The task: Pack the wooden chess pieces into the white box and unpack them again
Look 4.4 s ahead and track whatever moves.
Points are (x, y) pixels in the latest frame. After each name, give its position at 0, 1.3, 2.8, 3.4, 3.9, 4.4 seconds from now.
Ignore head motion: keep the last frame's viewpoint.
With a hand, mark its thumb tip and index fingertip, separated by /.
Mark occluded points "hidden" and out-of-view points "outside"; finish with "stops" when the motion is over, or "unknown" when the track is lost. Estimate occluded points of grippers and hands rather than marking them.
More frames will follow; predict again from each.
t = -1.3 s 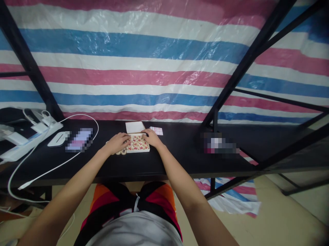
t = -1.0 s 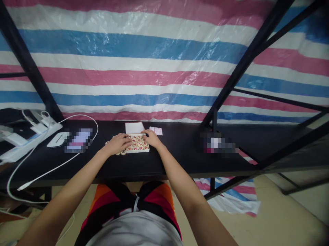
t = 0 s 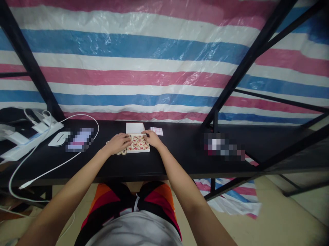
round wooden chess piece: hidden (115, 138) (127, 141) stops
left hand: (132, 143)/(132, 142) (117, 139)/(116, 139) (129, 142)/(130, 142) (128, 140)/(128, 141) (114, 142)/(114, 140) (111, 144)/(113, 141)

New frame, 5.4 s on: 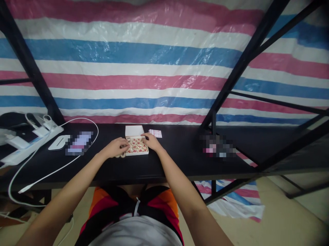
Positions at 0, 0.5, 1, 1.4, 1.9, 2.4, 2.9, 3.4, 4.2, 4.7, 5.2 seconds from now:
round wooden chess piece: (127, 146) (114, 146) (114, 145) (114, 145) (116, 141) (127, 147) (127, 147) (124, 145) hidden hidden hidden
left hand: (130, 147)/(130, 149) (114, 147)/(115, 144) (116, 146)/(116, 145) (116, 146)/(115, 145) (118, 142)/(119, 140) (129, 150)/(130, 148) (129, 152)/(130, 151) (125, 146)/(125, 147) (117, 146)/(117, 146) stops

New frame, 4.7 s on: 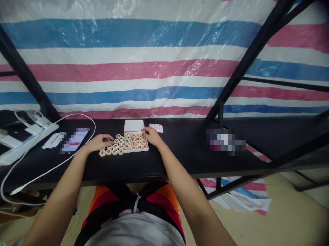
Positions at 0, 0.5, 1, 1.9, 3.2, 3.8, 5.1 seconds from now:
round wooden chess piece: hidden hidden (109, 146) (110, 146) (109, 144) (122, 142) (123, 143)
left hand: (114, 143)/(114, 142) (115, 143)/(114, 142) (107, 146)/(109, 144) (109, 148)/(111, 146) (111, 147)/(111, 143) (123, 144)/(122, 142) (124, 148)/(125, 145)

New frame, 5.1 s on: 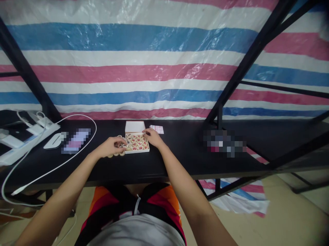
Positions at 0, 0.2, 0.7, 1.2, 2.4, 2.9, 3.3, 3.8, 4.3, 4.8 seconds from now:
round wooden chess piece: (124, 144) (125, 143) (130, 139) (134, 136) (129, 137) (129, 137) (129, 137) (129, 137) hidden hidden
round wooden chess piece: hidden hidden hidden hidden (104, 149) (104, 149) (104, 149) (104, 149) (109, 146) (136, 139)
left hand: (126, 148)/(126, 146) (126, 146)/(126, 143) (132, 140)/(132, 138) (134, 138)/(135, 136) unknown

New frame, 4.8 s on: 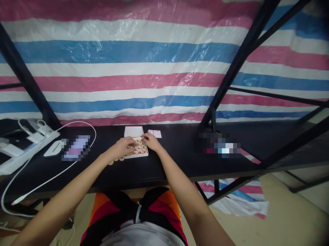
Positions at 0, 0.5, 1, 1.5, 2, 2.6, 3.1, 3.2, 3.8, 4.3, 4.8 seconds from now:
round wooden chess piece: (119, 143) (119, 143) (119, 143) (117, 143) (129, 140) (130, 140) (139, 142) stops
left hand: (135, 148)/(137, 147) (133, 145)/(132, 147) (119, 144)/(121, 143) (118, 143)/(118, 144) (129, 143)/(127, 143) (128, 144)/(131, 141) (120, 142)/(121, 142) (120, 142)/(122, 143) stops
right hand: (144, 139)/(140, 138) (143, 139)/(140, 138) (142, 140)/(140, 138) (142, 139)/(140, 137) (132, 144)/(129, 138) (134, 142)/(132, 140) (139, 142)/(140, 142) (139, 142)/(140, 142) (139, 143)/(138, 142) stops

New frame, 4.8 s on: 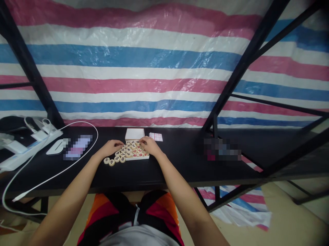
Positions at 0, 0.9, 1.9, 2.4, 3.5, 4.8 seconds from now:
round wooden chess piece: (123, 147) (123, 146) (129, 144) (143, 141) (143, 142) (142, 144)
left hand: (123, 146)/(125, 146) (123, 146)/(123, 146) (130, 146)/(127, 146) (122, 143)/(121, 144) (123, 145)/(123, 146) (123, 146)/(123, 147)
right hand: (141, 143)/(139, 143) (142, 142)/(139, 142) (136, 146)/(127, 144) (143, 140)/(141, 139) stops

